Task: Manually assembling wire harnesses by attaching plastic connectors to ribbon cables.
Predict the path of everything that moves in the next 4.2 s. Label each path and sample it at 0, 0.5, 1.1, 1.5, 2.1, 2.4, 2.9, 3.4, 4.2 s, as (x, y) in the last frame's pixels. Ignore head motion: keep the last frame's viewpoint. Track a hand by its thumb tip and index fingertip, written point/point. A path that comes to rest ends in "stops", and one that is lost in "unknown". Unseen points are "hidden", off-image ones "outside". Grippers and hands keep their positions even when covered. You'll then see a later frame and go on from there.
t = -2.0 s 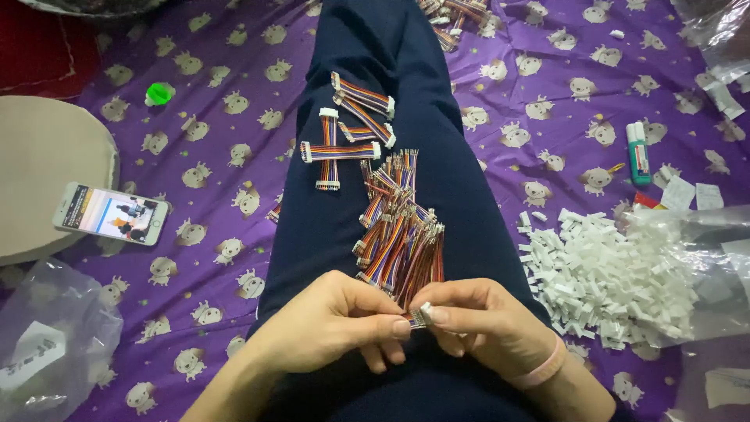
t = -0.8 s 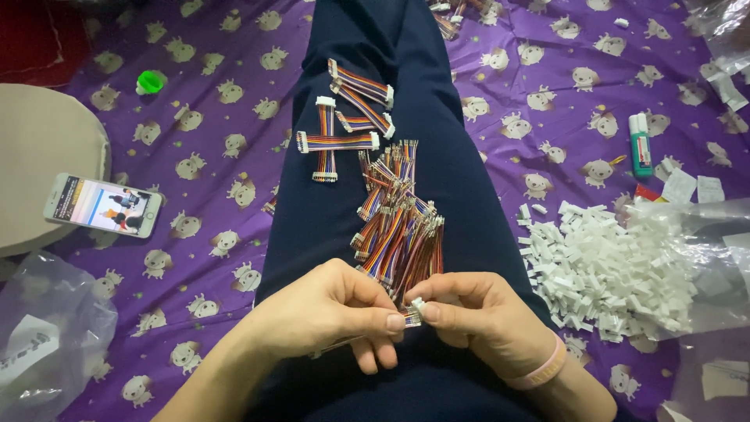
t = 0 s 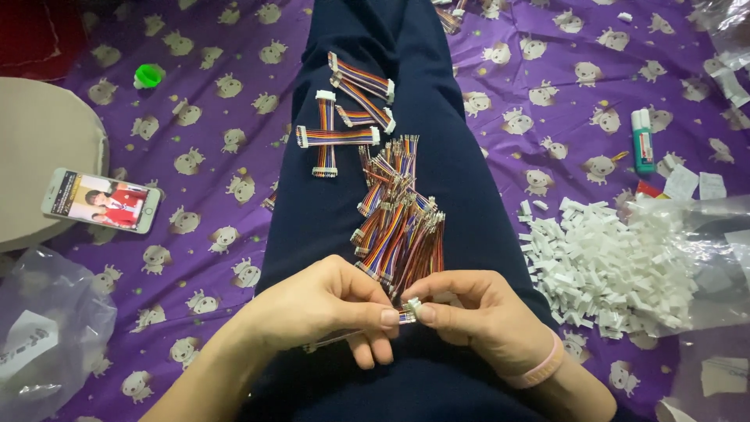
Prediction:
rainbow ribbon cable: (361, 331) (381, 317) (382, 313) (387, 301) (392, 306) (391, 298) (389, 299) (391, 294) (397, 286)
white plastic connector: (414, 306) (413, 306) (412, 305) (410, 296) (416, 295) (419, 289) (414, 292) (413, 293) (417, 283)
left hand: (392, 319)/(389, 336) (393, 321)/(395, 332) (393, 318)/(393, 333) (395, 310)/(387, 333) (392, 292)/(398, 315) (396, 316)/(399, 311) (393, 303)/(377, 325) (399, 302)/(378, 325) (392, 277)/(388, 285)
right hand: (423, 311)/(407, 302) (423, 312)/(409, 302) (422, 313)/(412, 304) (418, 307)/(409, 296) (425, 302)/(414, 290) (428, 294)/(417, 284) (419, 299)/(410, 291) (417, 302)/(406, 289) (423, 293)/(412, 278)

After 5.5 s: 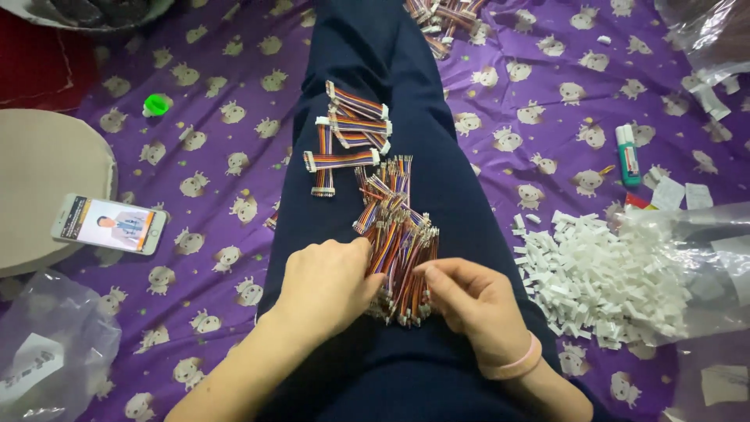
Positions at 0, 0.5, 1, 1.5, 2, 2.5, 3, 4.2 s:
rainbow ribbon cable: (377, 260) (394, 275) (398, 249) (393, 251) (389, 279) (411, 337) (419, 291) (400, 332)
left hand: (376, 277)/(351, 271) (395, 281)/(383, 292) (414, 290)/(431, 291) (412, 280)/(430, 292) (374, 241)/(400, 232) (425, 304)/(445, 316) (412, 285)/(431, 288) (416, 330)/(424, 349)
right hand: (435, 275)/(419, 275) (404, 320)/(394, 334) (418, 308)/(412, 326) (421, 309)/(423, 327) (412, 326)/(405, 333) (433, 275)/(414, 291) (433, 260)/(417, 273) (434, 337)/(407, 317)

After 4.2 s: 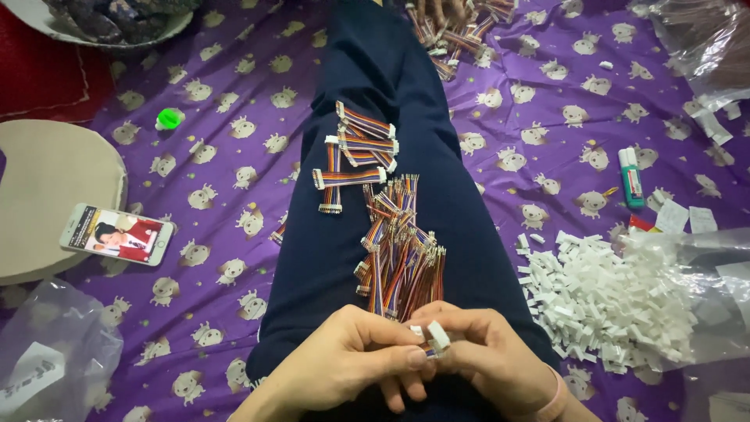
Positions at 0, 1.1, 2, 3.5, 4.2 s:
rainbow ribbon cable: (404, 355) (376, 352) (376, 352) (395, 330) (398, 316)
white plastic connector: (437, 334) (431, 328) (428, 325) (418, 327) (422, 311)
left hand: (421, 354)/(429, 373) (407, 338)/(414, 353) (406, 335)/(410, 356) (401, 338)/(405, 356) (409, 323)/(408, 343)
right hand: (438, 360)/(412, 339) (441, 332)/(421, 320) (440, 327)/(423, 315) (425, 334)/(415, 323) (428, 320)/(418, 311)

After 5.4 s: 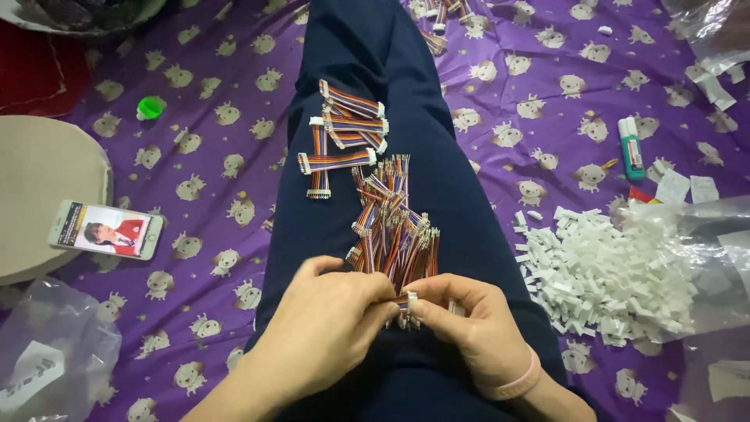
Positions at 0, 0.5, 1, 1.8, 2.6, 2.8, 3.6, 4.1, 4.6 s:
rainbow ribbon cable: (393, 305) (396, 299) (389, 231) (375, 165) stops
white plastic connector: (412, 302) (413, 297) (413, 216) (379, 135) stops
rainbow ribbon cable: hidden hidden hidden (394, 256) (386, 307) (403, 347) (399, 316) (399, 325) (391, 327)
white plastic connector: hidden hidden hidden hidden hidden hidden (428, 291) (417, 304) (424, 310)
left hand: (391, 311)/(385, 314) (398, 305)/(395, 317) (390, 226)/(389, 233) (401, 294)/(387, 313) (381, 268)/(409, 264) (418, 310)/(437, 327) (400, 316)/(409, 331) (407, 331)/(418, 344) (402, 332)/(398, 354)
right hand: (417, 311)/(408, 298) (418, 304)/(409, 294) (439, 276)/(417, 262) (415, 313)/(396, 310) (424, 329)/(407, 332) (430, 285)/(404, 292) (432, 294)/(414, 279) (426, 306)/(409, 300) (432, 313)/(420, 308)

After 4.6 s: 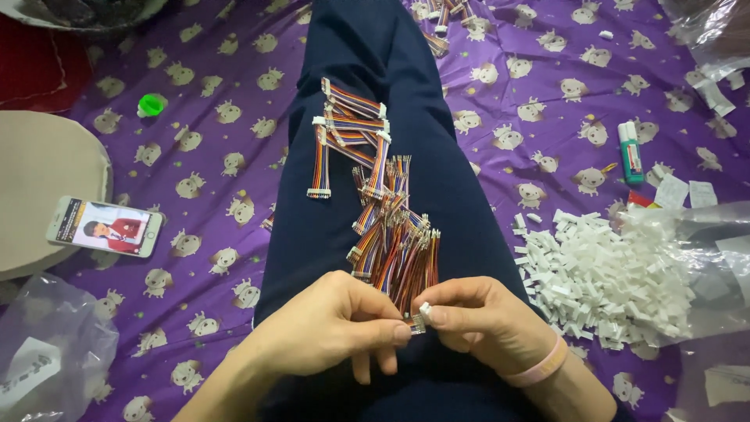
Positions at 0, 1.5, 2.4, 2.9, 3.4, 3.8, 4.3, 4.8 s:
rainbow ribbon cable: (393, 327) (389, 322) (387, 310) (390, 305) (393, 303) (395, 303) (397, 297) (394, 294)
white plastic connector: (425, 311) (415, 313) (409, 304) (407, 306) (413, 297) (410, 298) (411, 294) (413, 291)
left hand: (404, 333)/(400, 355) (395, 324)/(392, 343) (387, 317)/(381, 336) (388, 313)/(375, 325) (395, 315)/(391, 323) (390, 315)/(383, 321) (392, 304)/(393, 310) (385, 297)/(377, 299)
right hand: (434, 314)/(422, 309) (422, 319)/(416, 310) (416, 315)/(408, 303) (413, 315)/(405, 300) (420, 305)/(410, 295) (418, 307)/(409, 296) (415, 306)/(408, 293) (422, 299)/(410, 287)

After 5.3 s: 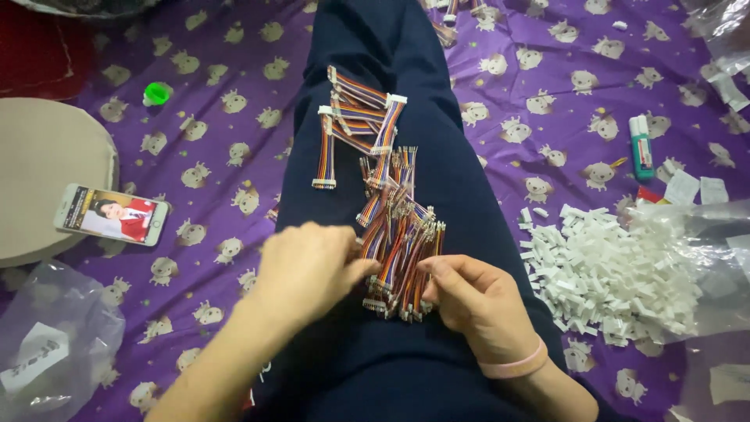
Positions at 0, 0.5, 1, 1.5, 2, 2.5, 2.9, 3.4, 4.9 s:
rainbow ribbon cable: (373, 244) (394, 251) (391, 260) (397, 254) (384, 273) (404, 327) (402, 339) (411, 292) (375, 285)
left hand: (372, 266)/(342, 261) (394, 301)/(376, 317) (401, 294)/(402, 308) (408, 292)/(433, 284) (369, 238)/(398, 238) (422, 301)/(442, 309) (426, 309)/(437, 331) (417, 296)/(428, 298) (374, 284)/(387, 293)
right hand: (441, 266)/(422, 268) (413, 294)/(407, 316) (428, 307)/(413, 324) (415, 311)/(406, 325) (413, 318)/(400, 326) (441, 271)/(412, 281) (423, 279)/(412, 292) (429, 266)/(413, 273) unknown

